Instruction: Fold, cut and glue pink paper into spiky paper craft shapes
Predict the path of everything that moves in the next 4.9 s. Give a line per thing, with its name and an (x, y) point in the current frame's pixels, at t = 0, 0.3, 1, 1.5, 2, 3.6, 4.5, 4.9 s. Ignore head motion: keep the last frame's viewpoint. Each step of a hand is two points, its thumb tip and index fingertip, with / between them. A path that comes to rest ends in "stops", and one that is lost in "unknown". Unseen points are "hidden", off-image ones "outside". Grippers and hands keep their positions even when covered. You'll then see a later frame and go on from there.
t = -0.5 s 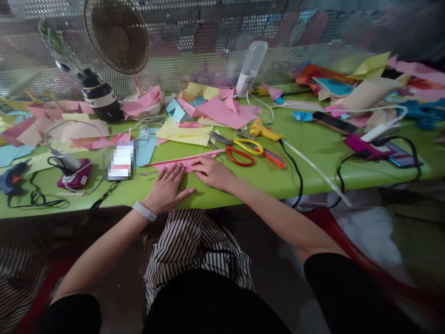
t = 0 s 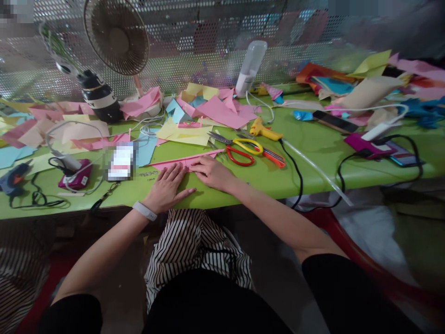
folded pink paper: (186, 164) (187, 165) (187, 164) (186, 164) (187, 165) (181, 166) (177, 166) (174, 168)
left hand: (193, 190)/(186, 167) (193, 190)/(186, 167) (194, 191)/(186, 167) (194, 192)/(187, 167) (194, 194)/(186, 168) (179, 196)/(173, 170) (181, 177)/(167, 180) (169, 181)/(153, 186)
right hand: (196, 172)/(186, 172) (196, 172)/(186, 173) (195, 172)/(185, 172) (193, 178)/(185, 175) (193, 174)/(188, 174) (186, 173)/(188, 175) stops

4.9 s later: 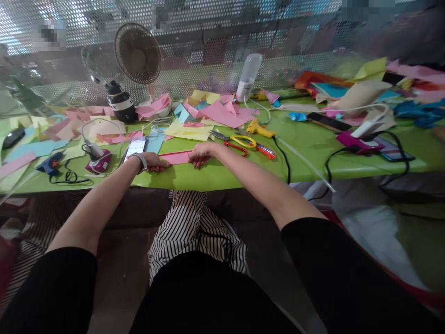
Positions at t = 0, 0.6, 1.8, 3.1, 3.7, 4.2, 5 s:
folded pink paper: (178, 158) (188, 157) (190, 159) (181, 148) (188, 131) (190, 134) (191, 134)
left hand: (173, 168)/(159, 172) (183, 157)/(185, 147) (187, 158)/(187, 159) (184, 143)/(185, 146) (189, 127)/(190, 131) (192, 131)/(194, 136) (192, 132)/(194, 135)
right hand: (187, 165)/(191, 166) (189, 153)/(187, 142) (198, 158)/(191, 155) (195, 151)/(188, 151) (193, 130)/(192, 130) (195, 129)/(197, 132) (194, 128)/(200, 131)

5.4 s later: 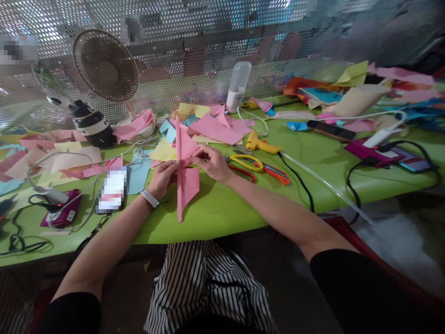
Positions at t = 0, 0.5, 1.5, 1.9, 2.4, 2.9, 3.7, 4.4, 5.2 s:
right hand: (187, 159)/(195, 160) (189, 156)/(196, 157) (187, 159)/(194, 159) (187, 158)/(196, 157) (187, 158)/(193, 161) (185, 161)/(194, 162) (185, 161)/(195, 165) (185, 160)/(196, 166) (194, 149)/(196, 158)

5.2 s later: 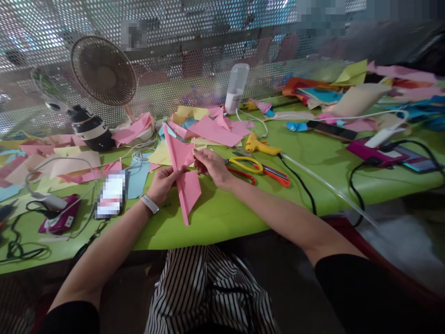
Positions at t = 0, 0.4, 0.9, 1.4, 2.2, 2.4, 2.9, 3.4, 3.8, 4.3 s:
right hand: (192, 152)/(195, 162) (185, 163)/(193, 170) (185, 168)/(194, 170) (187, 166)/(193, 156) (185, 165)/(190, 167) (185, 165)/(191, 165) (186, 164)/(193, 155) (187, 165)/(193, 155) (186, 165)/(191, 156) (191, 153)/(196, 155)

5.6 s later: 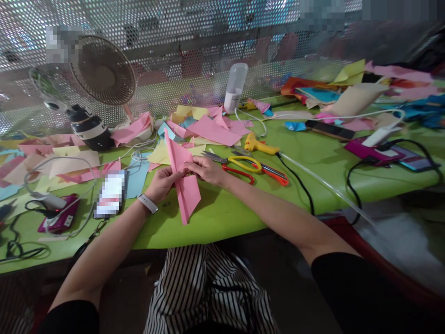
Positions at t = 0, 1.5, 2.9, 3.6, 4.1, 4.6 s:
left hand: (187, 171)/(188, 171) (181, 172)/(174, 178) (182, 169)/(179, 175) (181, 170)/(174, 177) (182, 168)/(178, 176) (182, 166)/(182, 172)
right hand: (182, 165)/(192, 171) (185, 157)/(197, 166) (190, 172)/(183, 171) (192, 172)/(184, 172) (193, 172)/(185, 173) (183, 169)/(195, 174)

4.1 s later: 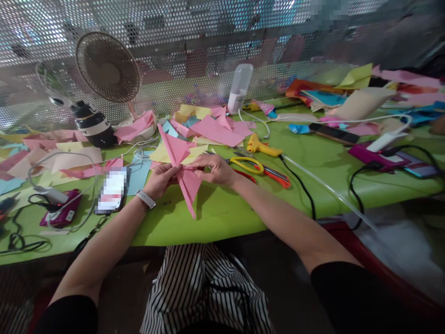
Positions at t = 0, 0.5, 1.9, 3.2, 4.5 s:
right hand: (194, 171)/(187, 172) (185, 168)/(196, 173) (188, 163)/(196, 171) (189, 171)/(192, 174) (189, 172)/(193, 174)

